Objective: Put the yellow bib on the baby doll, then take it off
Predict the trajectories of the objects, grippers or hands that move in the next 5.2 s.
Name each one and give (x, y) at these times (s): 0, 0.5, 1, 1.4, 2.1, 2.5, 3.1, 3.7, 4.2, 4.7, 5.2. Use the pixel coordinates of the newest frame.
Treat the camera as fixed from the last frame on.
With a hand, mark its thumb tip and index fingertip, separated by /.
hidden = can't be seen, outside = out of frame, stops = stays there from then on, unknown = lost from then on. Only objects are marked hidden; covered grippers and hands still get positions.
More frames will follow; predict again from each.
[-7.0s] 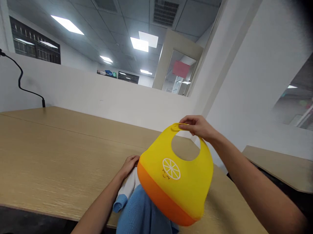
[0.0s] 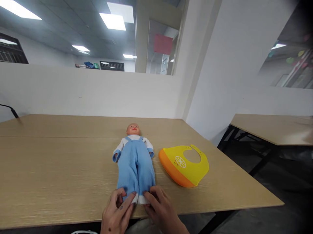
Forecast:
left hand: (129, 201)/(135, 192) (129, 205)/(136, 199) (137, 201)/(142, 195) (132, 204)/(141, 199) (132, 205)/(139, 200) (135, 205)/(139, 201) (127, 203)/(131, 195) (126, 207)/(133, 203) (134, 207)/(140, 201) (127, 205)/(134, 197) (122, 206)/(130, 199)
right hand: (149, 201)/(143, 194) (147, 201)/(146, 200) (148, 203)/(147, 200) (151, 205)/(145, 198) (149, 204)/(145, 198) (156, 206)/(145, 197) (156, 205)/(150, 202) (155, 207)/(150, 204) (155, 207)/(150, 204) (151, 209)/(148, 202) (148, 210)/(147, 205)

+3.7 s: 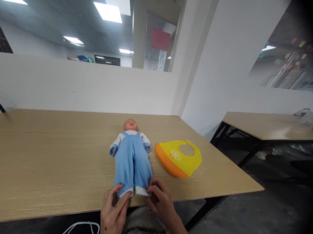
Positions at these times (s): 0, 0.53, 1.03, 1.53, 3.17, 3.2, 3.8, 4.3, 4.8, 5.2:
yellow and orange silicone bib: (179, 158) (179, 158) (179, 158) (179, 158) (177, 158) (178, 158) (176, 155) (168, 141) (158, 161) (137, 144)
left hand: (125, 196)/(132, 192) (132, 196)/(139, 190) (126, 195)/(132, 187) (122, 196)/(129, 188) (112, 150)/(113, 146) (112, 150)/(112, 146) (110, 148)/(110, 146) (107, 147)/(107, 146) (115, 141)/(124, 147) (111, 126)/(118, 127)
right hand: (152, 196)/(148, 193) (152, 196)/(148, 192) (149, 197)/(146, 191) (146, 198)/(145, 194) (192, 151)/(191, 151) (191, 150)/(191, 150) (188, 141)/(187, 140) (172, 116)/(170, 116) (164, 106)/(158, 108) (151, 112)/(147, 108)

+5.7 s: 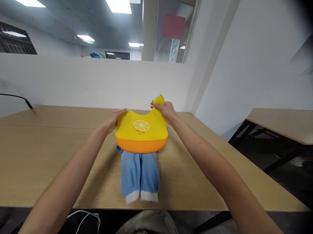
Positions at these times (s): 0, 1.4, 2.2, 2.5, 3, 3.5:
yellow and orange silicone bib: (142, 131) (140, 139) stops
left hand: (128, 110)/(130, 113) (132, 126)/(132, 126) (134, 123)/(134, 124) (133, 123)/(132, 123) (133, 123)/(133, 122) (133, 123)/(134, 124)
right hand: (152, 104)/(153, 104) (150, 127)/(149, 127) (147, 127)/(146, 126) (146, 126)/(145, 125) stops

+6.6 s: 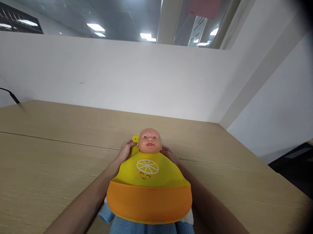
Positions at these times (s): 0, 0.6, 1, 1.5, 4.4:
left hand: (139, 143)/(137, 141) (140, 143)/(138, 142) (139, 144)/(139, 141) (139, 145)/(138, 140) (138, 145)/(136, 150)

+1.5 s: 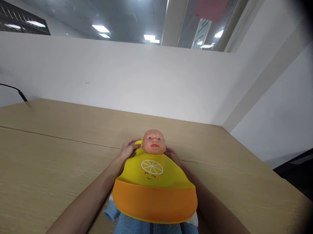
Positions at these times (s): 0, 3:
left hand: (143, 145)/(142, 140) (142, 145)/(140, 150)

